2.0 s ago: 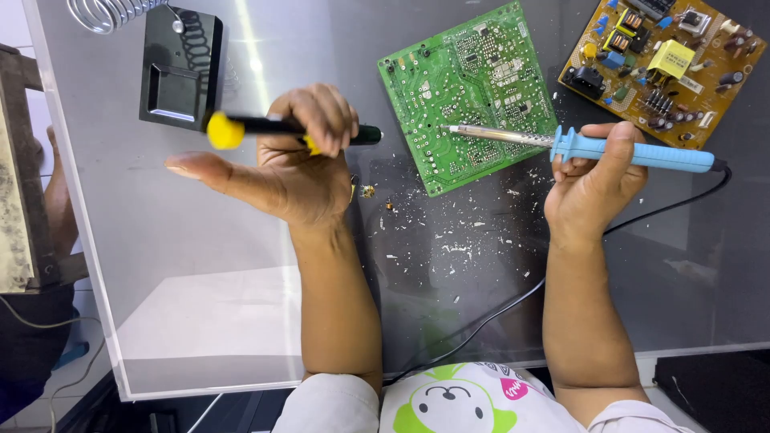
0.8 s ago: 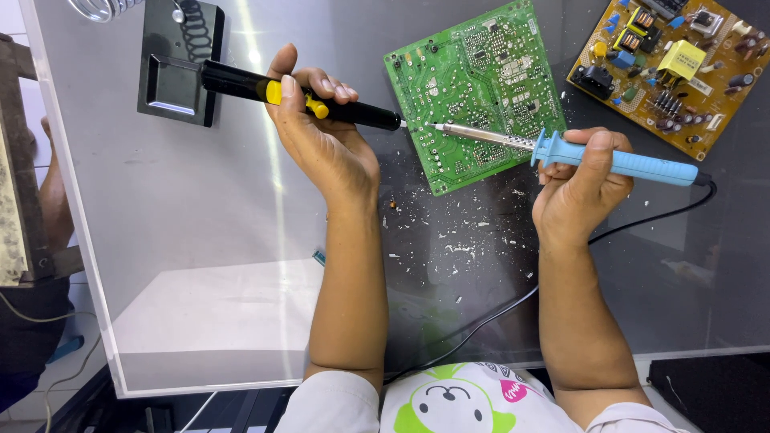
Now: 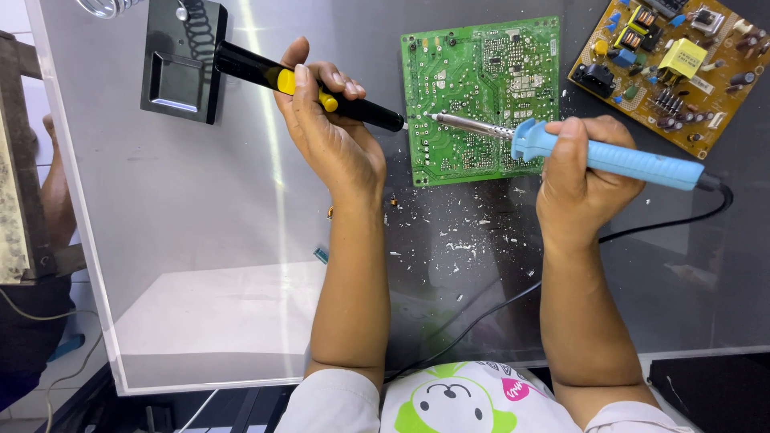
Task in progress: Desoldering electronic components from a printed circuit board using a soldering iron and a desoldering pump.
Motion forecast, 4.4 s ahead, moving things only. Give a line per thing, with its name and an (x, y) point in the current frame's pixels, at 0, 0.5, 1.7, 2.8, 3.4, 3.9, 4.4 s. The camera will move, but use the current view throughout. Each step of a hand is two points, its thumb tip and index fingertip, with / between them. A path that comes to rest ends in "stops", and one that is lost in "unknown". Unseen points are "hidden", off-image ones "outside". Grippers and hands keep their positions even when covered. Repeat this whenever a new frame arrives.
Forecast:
black and yellow desoldering pump: (313, 90) (314, 91) (321, 83) (283, 125) (290, 116) (303, 94) (315, 90)
blue soldering iron: (563, 148) (557, 112) (562, 103) (604, 140) (601, 131) (582, 123) (578, 126)
left hand: (299, 75)/(302, 48) (303, 72)/(304, 47) (341, 68)/(305, 37) (169, 137)/(297, 149) (234, 104)/(255, 70) (308, 80)/(272, 47) (319, 73)/(288, 48)
right hand: (573, 124)/(560, 132) (553, 77)/(540, 96) (559, 68)/(547, 86) (607, 108)/(598, 119) (607, 102)/(594, 112) (592, 95)/(576, 106) (585, 99)/(571, 110)

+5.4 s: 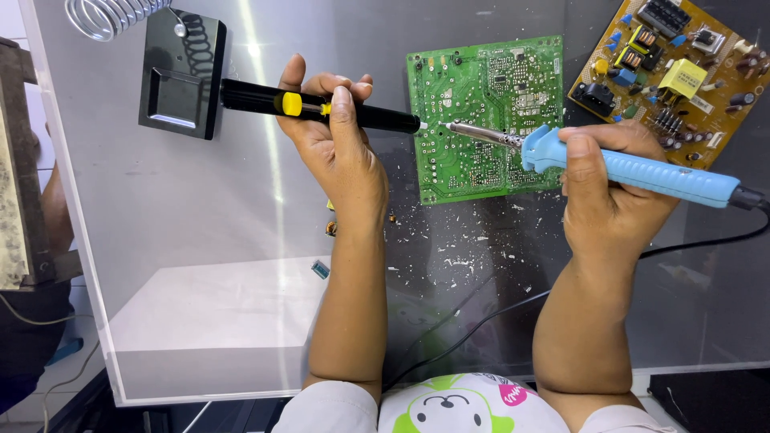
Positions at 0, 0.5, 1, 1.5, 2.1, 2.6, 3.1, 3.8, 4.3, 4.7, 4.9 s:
black and yellow desoldering pump: (322, 108) (323, 108) (326, 108) (326, 109) (327, 109) (328, 109) (336, 114) (345, 112) (386, 122) (306, 150) (310, 146)
blue soldering iron: (575, 158) (572, 159) (551, 173) (538, 178) (569, 154) (537, 178) (558, 161) (567, 162) (672, 166) (677, 159) (685, 153)
green circuit board: (486, 120) (486, 120) (486, 120) (486, 120) (486, 120) (488, 126) (488, 130) (486, 125) (498, 135) stops
left hand: (336, 94)/(297, 67) (336, 96)/(296, 67) (341, 94)/(301, 68) (345, 95)/(300, 69) (346, 94)/(301, 68) (344, 94)/(301, 66) (354, 99)/(304, 75) (368, 99)/(318, 68) (422, 114)/(396, 71) (225, 128)/(287, 133) (260, 121)/(267, 83)
right hand: (580, 133)/(569, 137) (574, 134)/(567, 138) (540, 143)/(544, 153) (520, 149)/(523, 156) (568, 123)/(577, 140) (524, 149)/(527, 157) (551, 138)/(550, 143) (558, 145)/(557, 141) (700, 145)/(675, 145) (703, 139)/(678, 143) (717, 134)/(687, 136)

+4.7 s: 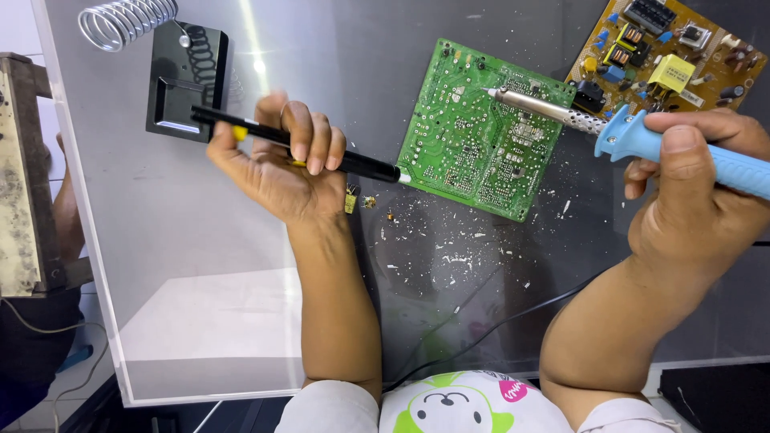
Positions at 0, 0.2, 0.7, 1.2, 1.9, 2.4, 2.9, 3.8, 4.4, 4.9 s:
black and yellow desoldering pump: (301, 147) (307, 146) (386, 145) (329, 135) (401, 136) (359, 120) (391, 101) (389, 102) (391, 117) (400, 121)
blue soldering iron: (659, 146) (667, 139) (660, 100) (699, 143) (621, 112) (690, 123) (643, 132) (633, 135) (631, 145) (630, 149)
green circuit board: (485, 130) (485, 130) (485, 130) (474, 139) (470, 142) (471, 159) stops
left hand: (223, 127)/(283, 131) (258, 122)/(264, 86) (412, 121)/(422, 114) (323, 109)/(332, 105) (430, 108)/(438, 116) (390, 112)/(349, 70) (422, 98)/(383, 46) (424, 99)/(384, 48) (415, 105)/(369, 67) (430, 110)/(382, 72)
right hand: (682, 125)/(661, 130) (694, 118)/(669, 123) (673, 78)/(664, 88) (741, 102)/(697, 130) (620, 91)/(610, 94) (755, 82)/(686, 115) (693, 99)/(637, 132) (672, 103)/(626, 135) (649, 117)/(626, 134) (640, 125)/(621, 140)

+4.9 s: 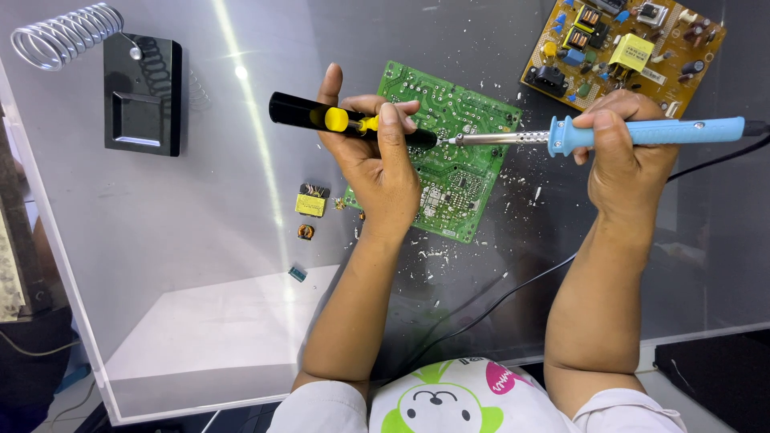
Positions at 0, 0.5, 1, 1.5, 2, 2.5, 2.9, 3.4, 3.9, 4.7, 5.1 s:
black and yellow desoldering pump: (355, 123) (361, 124) (406, 148) (279, 159) (273, 155) (297, 141) (347, 126) (362, 127) (391, 128) (279, 164) (293, 151)
blue soldering iron: (592, 135) (590, 138) (674, 126) (622, 137) (608, 133) (607, 132) (605, 141) (603, 144) (660, 128) (580, 229) (572, 235)
left hand: (383, 109)/(333, 74) (389, 112)/(340, 74) (441, 136)/(417, 97) (185, 165)/(302, 185) (227, 150)/(249, 139) (247, 132)/(280, 115) (341, 127)/(343, 94) (371, 130)/(359, 93) (419, 123)/(399, 88) (226, 143)/(270, 127) (249, 140)/(281, 131)
right hand: (599, 109)/(583, 126) (595, 115)/(583, 128) (720, 97)/(673, 116) (643, 102)/(619, 126) (634, 98)/(609, 122) (630, 100)/(606, 125) (609, 116)/(600, 132) (602, 124)/(595, 134) (698, 94)/(663, 116) (594, 220)/(582, 215) (588, 230)/(572, 223)

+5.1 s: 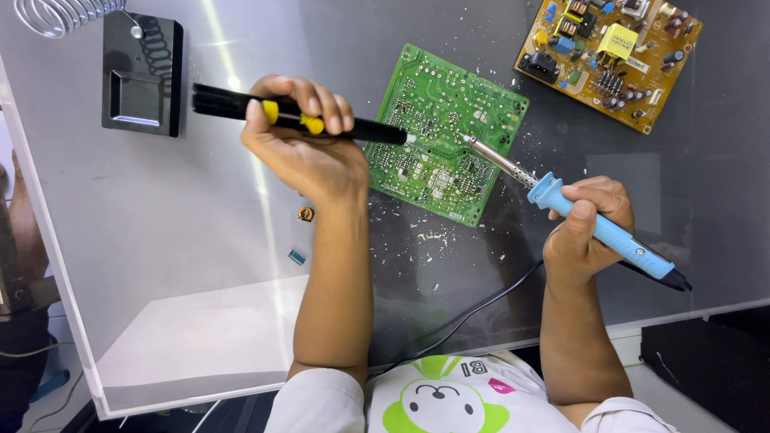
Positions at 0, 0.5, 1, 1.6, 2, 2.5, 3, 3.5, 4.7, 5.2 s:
black and yellow desoldering pump: (301, 117) (339, 109) (337, 109) (337, 109) (346, 109) (352, 110) (374, 85) (399, 79) (307, 113) (270, 106)
blue soldering iron: (569, 207) (569, 203) (569, 205) (564, 208) (577, 192) (583, 172) (582, 167) (581, 164) (592, 170) (589, 172)
left hand: (257, 104)/(290, 95) (337, 95)/(347, 83) (346, 92)/(343, 80) (353, 90)/(342, 75) (371, 92)/(351, 71) (383, 95)/(360, 70) (406, 70)/(335, 28) (430, 62)/(368, 20) (186, 153)/(335, 151) (227, 89)/(235, 44)
right hand: (585, 200)/(569, 197) (585, 197)/(570, 192) (585, 198)/(569, 193) (580, 200)/(565, 195) (603, 181)/(581, 182) (613, 159)/(585, 163) (610, 151)/(581, 158) (607, 150)/(579, 156) (636, 162)/(594, 167) (633, 162)/(591, 168)

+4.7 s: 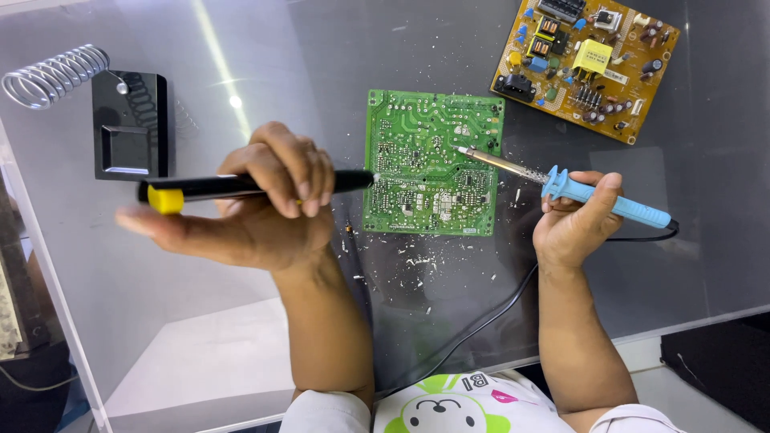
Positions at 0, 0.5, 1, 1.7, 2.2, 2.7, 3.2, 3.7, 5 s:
black and yellow desoldering pump: (259, 185) (237, 167) (248, 151) (286, 128) (297, 122) (320, 139) (303, 164) (294, 176) (319, 168)
blue soldering iron: (573, 190) (570, 192) (564, 191) (565, 191) (546, 177) (556, 133) (557, 138) (542, 152) (475, 233)
green circuit board: (433, 162) (433, 162) (433, 162) (433, 162) (408, 166) (406, 167) (409, 166) (419, 150) (424, 139)
left hand: (140, 240)/(290, 216) (193, 156)/(198, 115) (194, 143)/(228, 107) (298, 108)/(282, 85) (317, 104)/(295, 76) (355, 124)/(332, 114) (339, 144)/(322, 117) (335, 153)/(312, 174) (350, 148)/(342, 164)
right hand: (615, 181)/(575, 185) (612, 181)/(573, 187) (602, 177)/(566, 185) (602, 177)/(568, 185) (568, 162)/(545, 169) (576, 103)/(548, 125) (576, 115)/(554, 129) (551, 132)/(538, 141) (474, 226)/(477, 225)

